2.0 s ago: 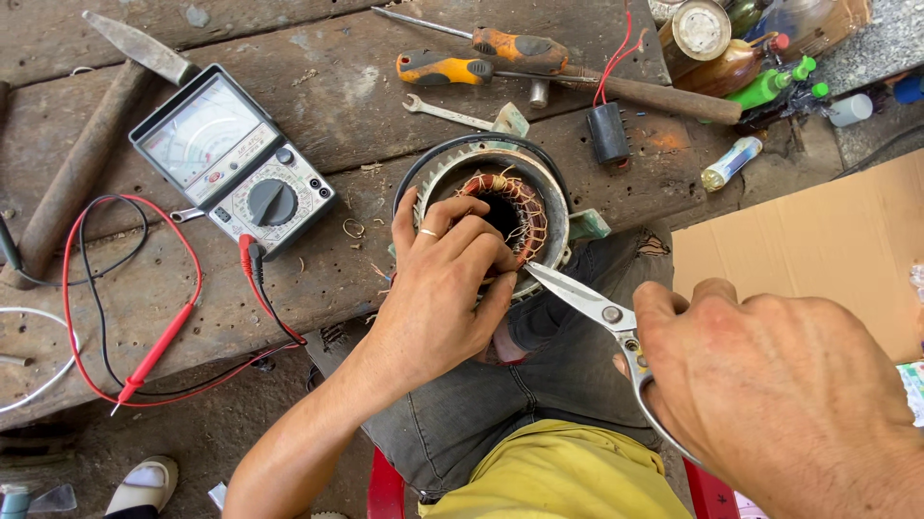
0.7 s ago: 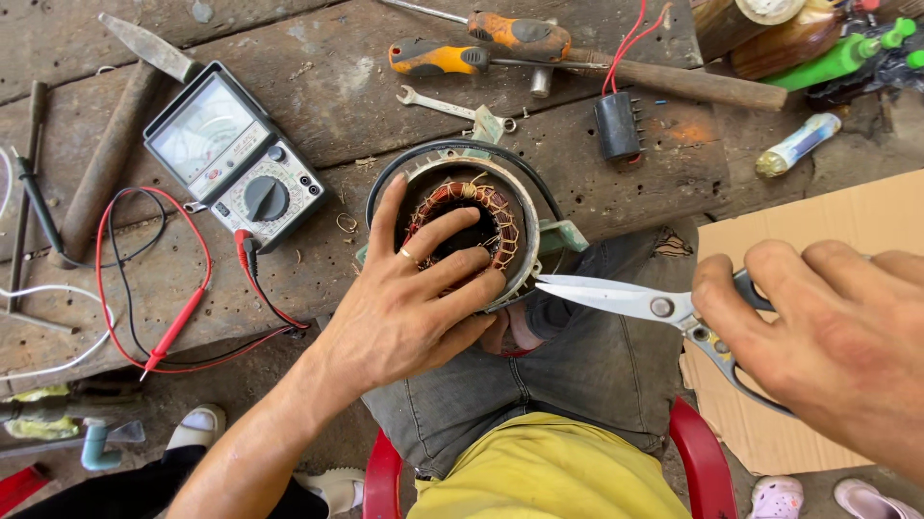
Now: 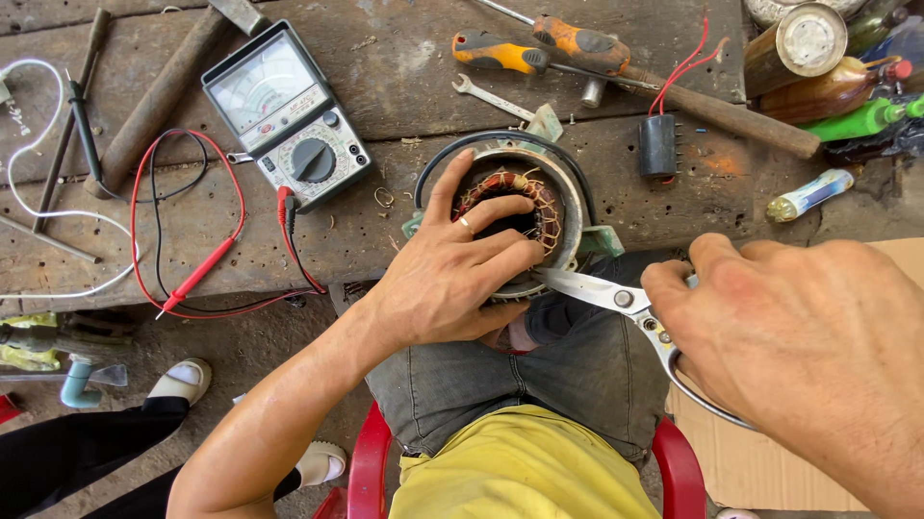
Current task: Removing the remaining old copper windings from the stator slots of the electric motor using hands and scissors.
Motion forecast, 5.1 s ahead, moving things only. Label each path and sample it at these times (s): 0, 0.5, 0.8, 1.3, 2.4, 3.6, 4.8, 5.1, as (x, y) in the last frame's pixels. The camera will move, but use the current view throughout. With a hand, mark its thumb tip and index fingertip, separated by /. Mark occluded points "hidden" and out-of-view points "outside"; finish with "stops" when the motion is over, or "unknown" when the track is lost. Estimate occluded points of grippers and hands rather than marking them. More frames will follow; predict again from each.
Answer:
metal scissors: (632, 303) (626, 301) (674, 305) (709, 316) (643, 317) (635, 328) (650, 185) (639, 175)
left hand: (528, 291)/(532, 256) (526, 297)/(534, 251) (527, 255)/(527, 262) (524, 262)/(524, 269) (543, 299)/(530, 264) (531, 305)/(522, 261) (518, 248)/(522, 224) (557, 248)/(533, 264)
right hand: (695, 319)/(705, 311) (713, 301)/(710, 280) (760, 343)/(744, 281) (772, 357)/(749, 287) (728, 325)/(697, 296) (702, 328)/(699, 317) (654, 219)/(658, 199) (657, 249)/(661, 231)

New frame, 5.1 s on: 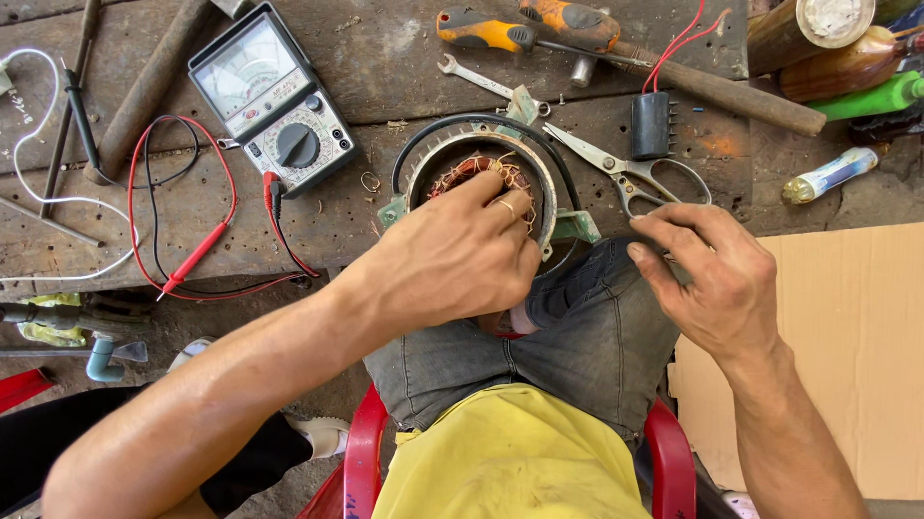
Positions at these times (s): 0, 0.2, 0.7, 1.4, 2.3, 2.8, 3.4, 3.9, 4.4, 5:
left hand: (527, 238)/(503, 253) (528, 232)/(502, 248) (493, 233)/(503, 218) (527, 237)/(544, 227) (502, 230)/(476, 221) (486, 241)/(460, 247) (492, 226)/(481, 249) (490, 226)/(481, 243) (505, 241)/(484, 223) (497, 222)/(500, 224)
right hand: (634, 239)/(639, 220) (611, 256)/(614, 241) (576, 246)/(568, 234) (588, 256)/(587, 235) (537, 225)/(546, 224) (536, 220)/(544, 219) (534, 206)/(543, 204) (532, 208)/(542, 208) (503, 215)/(525, 215) (532, 220)/(526, 198)

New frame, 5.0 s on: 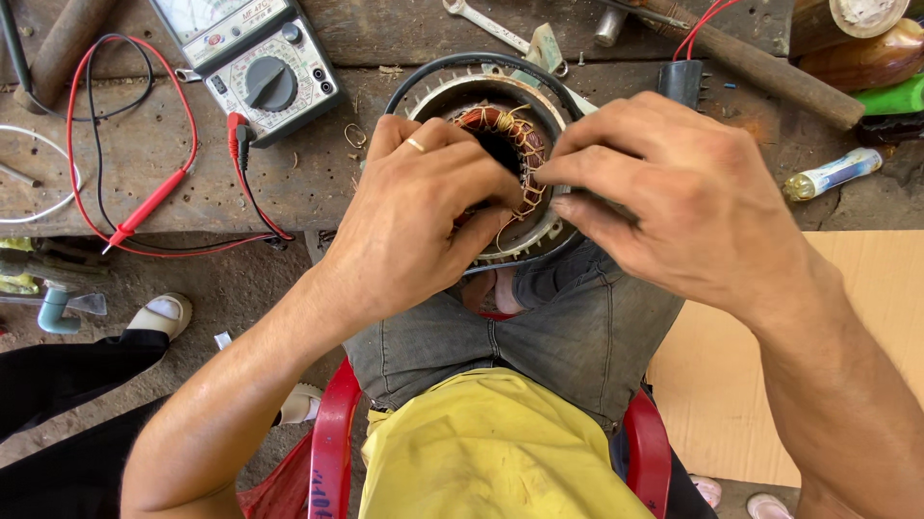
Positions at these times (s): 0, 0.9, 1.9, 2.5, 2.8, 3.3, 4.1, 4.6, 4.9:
electric motor stator housing with copper windings: (491, 161) (472, 175) (459, 187) (461, 188) (460, 184) (464, 191) (467, 196) (473, 189) (475, 168)
left hand: (505, 200)/(508, 202) (493, 224)/(479, 235) (456, 249)/(449, 243) (455, 251)/(447, 247) (451, 250)/(440, 254) (461, 253)/(445, 246) (463, 253)/(450, 245) (470, 251)/(463, 228) (510, 219)/(495, 172)
right hand: (547, 200)/(542, 173) (524, 201)/(548, 218) (518, 202)/(538, 220) (524, 214)/(525, 226) (491, 206)/(503, 209) (524, 213)/(544, 215) (542, 184)/(509, 156) (512, 197)/(531, 205) (530, 172)/(520, 131)

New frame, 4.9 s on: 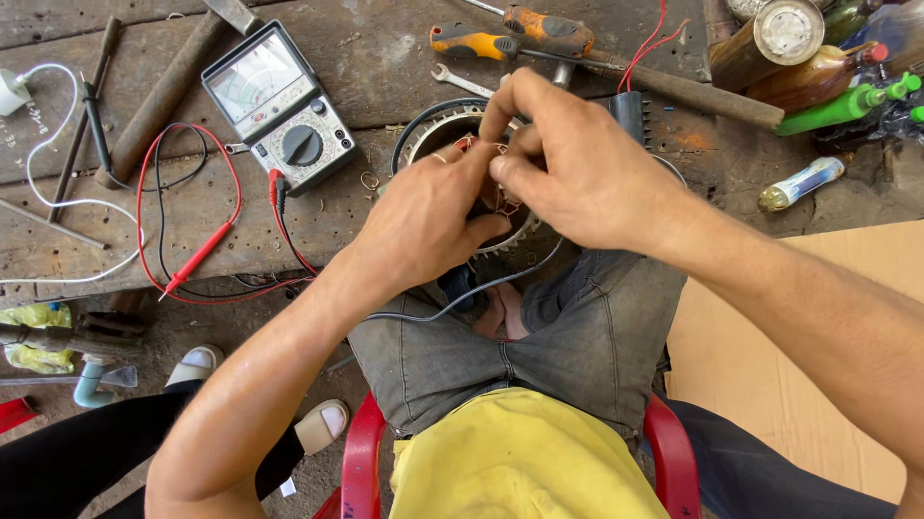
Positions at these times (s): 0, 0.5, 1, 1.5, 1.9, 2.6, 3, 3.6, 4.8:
left hand: (502, 217)/(485, 181) (478, 184)/(485, 188) (488, 204)/(500, 162) (485, 207)/(503, 166) (477, 220)/(472, 199) (531, 214)/(516, 223) (545, 218)/(518, 227) (520, 186)/(504, 190) (475, 216)/(474, 219)
right hand: (507, 165)/(496, 137) (531, 199)/(538, 187) (508, 214)/(526, 197) (527, 203)/(529, 192) (505, 211)/(497, 170) (633, 209)/(635, 190) (661, 230)/(665, 203) (671, 239)/(677, 218) (525, 221)/(550, 225)

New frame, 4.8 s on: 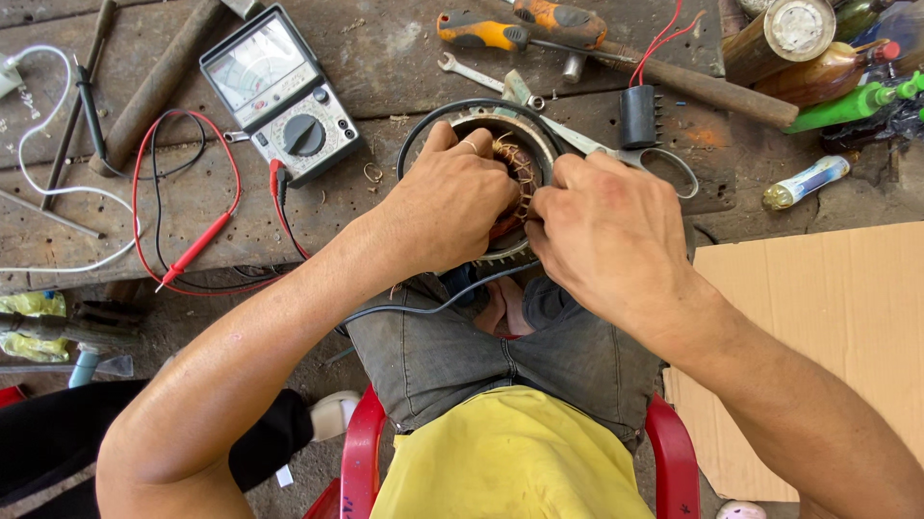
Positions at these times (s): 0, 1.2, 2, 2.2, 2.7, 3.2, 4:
metal scissors: (614, 156) (614, 156) (608, 157) (617, 156) (691, 227) (651, 241) (637, 219)
left hand: (483, 213)/(483, 216) (484, 194)/(498, 180) (551, 201)/(532, 210) (504, 285)/(559, 172) (528, 261)/(530, 159) (527, 259)/(530, 165) (508, 247)/(521, 172)
right hand: (536, 220)/(562, 224) (521, 205)/(549, 198) (646, 199)/(654, 157) (658, 202)/(644, 151) (675, 294)/(736, 195) (694, 275)/(704, 203) (696, 244)/(688, 208)

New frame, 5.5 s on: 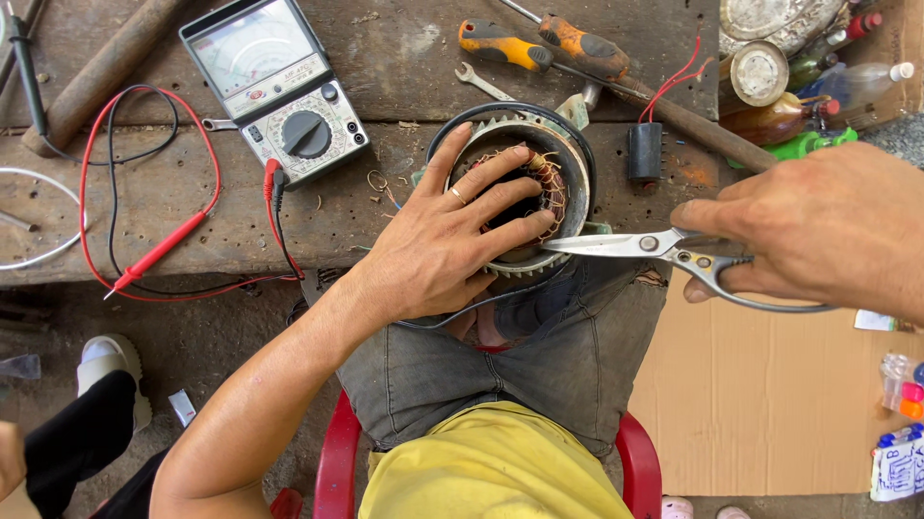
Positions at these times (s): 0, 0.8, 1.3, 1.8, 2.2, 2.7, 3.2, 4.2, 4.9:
metal scissors: (660, 245) (662, 245) (650, 242) (650, 298) (698, 239) (606, 194) (610, 210) (625, 263) hidden
electric motor stator housing with copper windings: (511, 192) (516, 192) (518, 193) (531, 189) (520, 187) (524, 190) (528, 195) (524, 196) (519, 192)
left hand: (484, 260)/(548, 217) (495, 278)/(558, 220) (498, 280)/(557, 221) (542, 256)/(564, 224) (591, 251)/(565, 248) (562, 222)/(552, 224) (544, 221)/(555, 217) (516, 218)/(548, 218) (514, 221)/(550, 202)
right hand: (697, 287)/(697, 226) (691, 274)/(683, 208) (682, 279)/(676, 221) (693, 345)/(620, 326) (686, 272)/(701, 225) (621, 223)/(631, 182) (565, 244)/(571, 245) (611, 218)/(600, 239) (568, 255)/(558, 244)

